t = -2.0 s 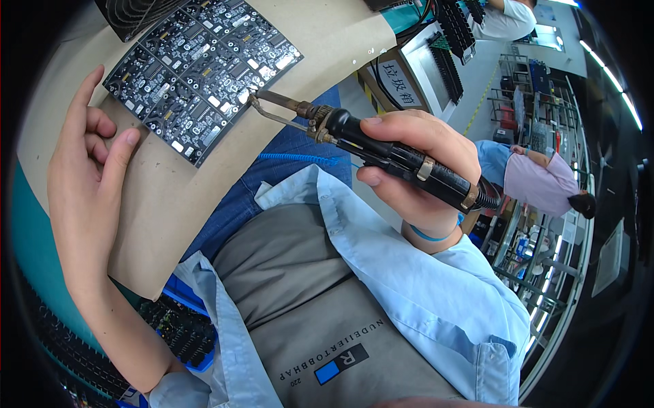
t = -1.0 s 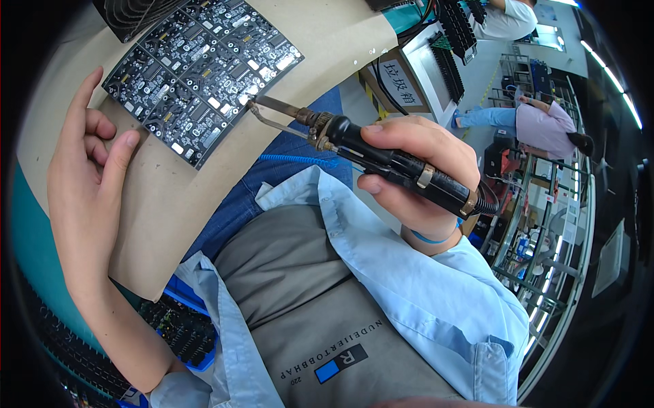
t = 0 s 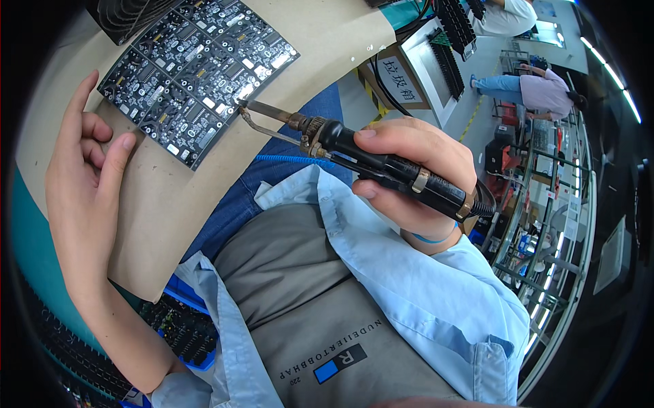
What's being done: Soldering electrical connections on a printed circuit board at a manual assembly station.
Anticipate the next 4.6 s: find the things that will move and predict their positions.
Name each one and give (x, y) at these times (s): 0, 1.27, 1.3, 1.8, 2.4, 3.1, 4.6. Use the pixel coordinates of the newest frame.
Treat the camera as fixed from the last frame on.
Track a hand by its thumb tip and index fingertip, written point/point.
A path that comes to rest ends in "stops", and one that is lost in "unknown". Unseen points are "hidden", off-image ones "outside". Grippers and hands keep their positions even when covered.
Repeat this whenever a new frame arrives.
black soldering iron with solder feed tube: (372, 160) (386, 143) (386, 142) (373, 153) (389, 136) (386, 42) (394, 154)
left hand: (119, 138)/(97, 79) (116, 136)/(97, 79) (116, 136)/(97, 79) (114, 139)/(94, 81) (117, 137)/(94, 79) (145, 229)/(109, 214) (183, 174)/(171, 165)
right hand: (353, 183)/(360, 136) (361, 167)/(376, 120) (363, 166)/(379, 118) (354, 177)/(364, 130) (369, 169)/(385, 118) (384, 58)/(382, 27) (364, 174)/(380, 131)

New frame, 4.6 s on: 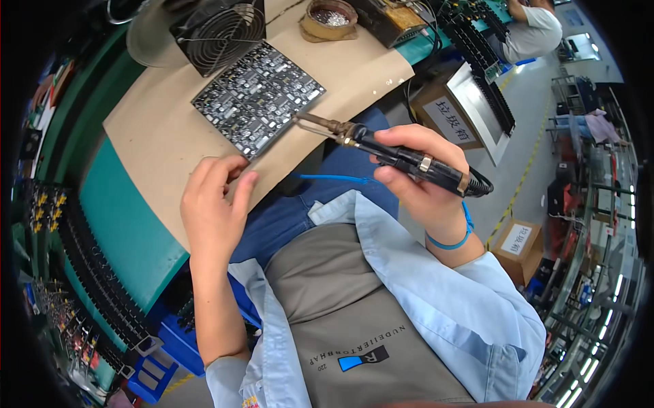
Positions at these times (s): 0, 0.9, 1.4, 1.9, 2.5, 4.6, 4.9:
black soldering iron with solder feed tube: (393, 155) (364, 169) (363, 169) (361, 171) (361, 173) (364, 166) (365, 166)
right hand: (373, 173)/(378, 137) (354, 192)/(347, 156) (354, 190)/(346, 156) (356, 194)/(344, 161) (354, 197)/(343, 162) (355, 191)/(348, 156) (355, 192)/(349, 155)

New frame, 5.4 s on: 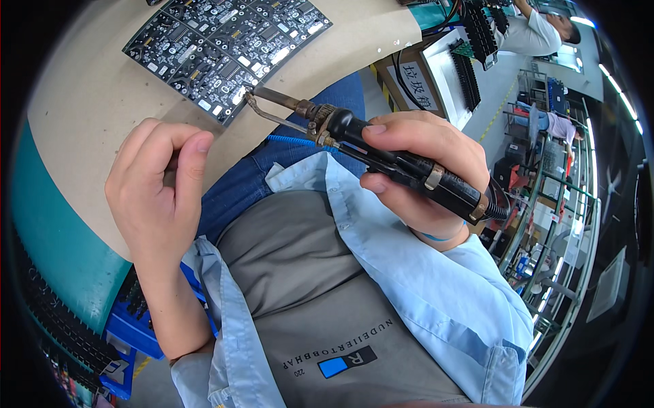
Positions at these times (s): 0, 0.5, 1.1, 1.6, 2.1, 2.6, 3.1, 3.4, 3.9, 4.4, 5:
black soldering iron with solder feed tube: (383, 150) hidden hidden (381, 152) (384, 151) (373, 161) (372, 162) (382, 158) (370, 172) (400, 154) (403, 7)

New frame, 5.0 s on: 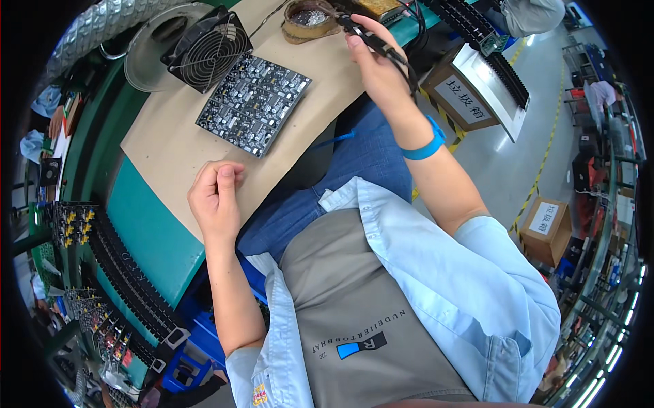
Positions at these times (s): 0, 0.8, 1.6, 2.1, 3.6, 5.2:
black soldering iron with solder feed tube: (368, 37) (372, 39) (327, 51) (359, 61) (379, 76) (334, 152)
black printed circuit board panel: (252, 104) (252, 104) (240, 111) (246, 111) (224, 148) (228, 143)
left hand: (229, 162)/(239, 171) (217, 142)/(205, 129) (211, 153)/(194, 121) (196, 137)/(197, 116) (200, 199)/(179, 176) (190, 180)/(168, 152)
right hand: (351, 39)/(354, 19) (372, 51)/(372, 31) (321, 62)/(322, 36) (356, 72)/(356, 46) (377, 81)/(374, 56) (332, 176)/(317, 140)

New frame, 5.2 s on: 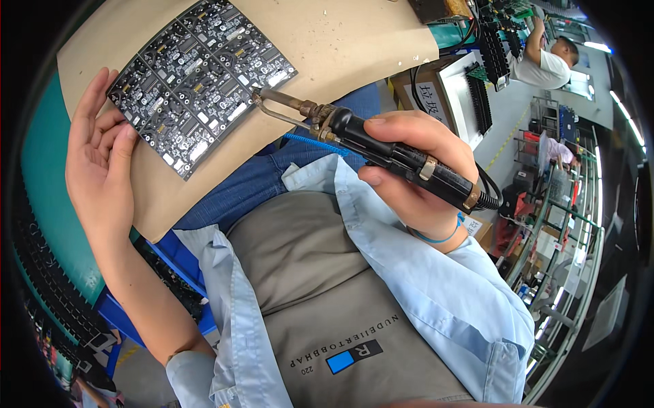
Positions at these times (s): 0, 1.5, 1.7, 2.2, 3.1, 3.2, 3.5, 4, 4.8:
black soldering iron with solder feed tube: (379, 146) (386, 140) (385, 139) (391, 136) (400, 131) (399, 130) (400, 128) (400, 130) (399, 133)
left hand: (127, 123)/(110, 74) (124, 118)/(109, 70) (124, 116)/(109, 69) (127, 113)/(112, 66) (129, 109)/(116, 62) stops

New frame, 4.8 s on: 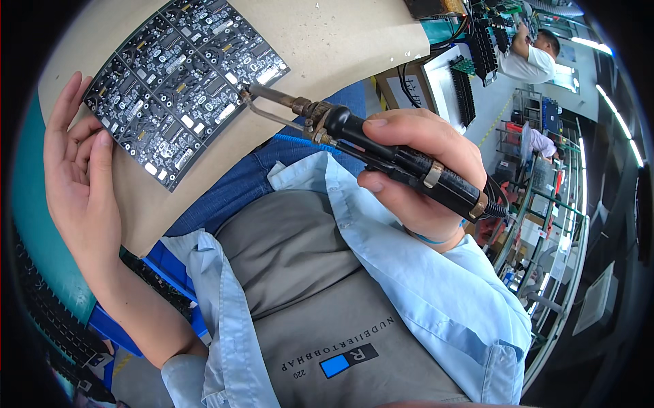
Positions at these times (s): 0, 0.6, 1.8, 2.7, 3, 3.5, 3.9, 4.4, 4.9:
black soldering iron with solder feed tube: (380, 150) (416, 131) outside stops
left hand: (97, 130)/(80, 80) (97, 135)/(78, 85) (77, 143)/(61, 96) unknown
right hand: (354, 179)/(367, 128) (378, 160)/(408, 105) (362, 15)/(338, 5) (415, 14)/(411, 1) (418, 9)/outside (418, 10)/(419, 0) (412, 16)/(410, 12) (413, 8)/(410, 6) (433, 23)/(431, 19)

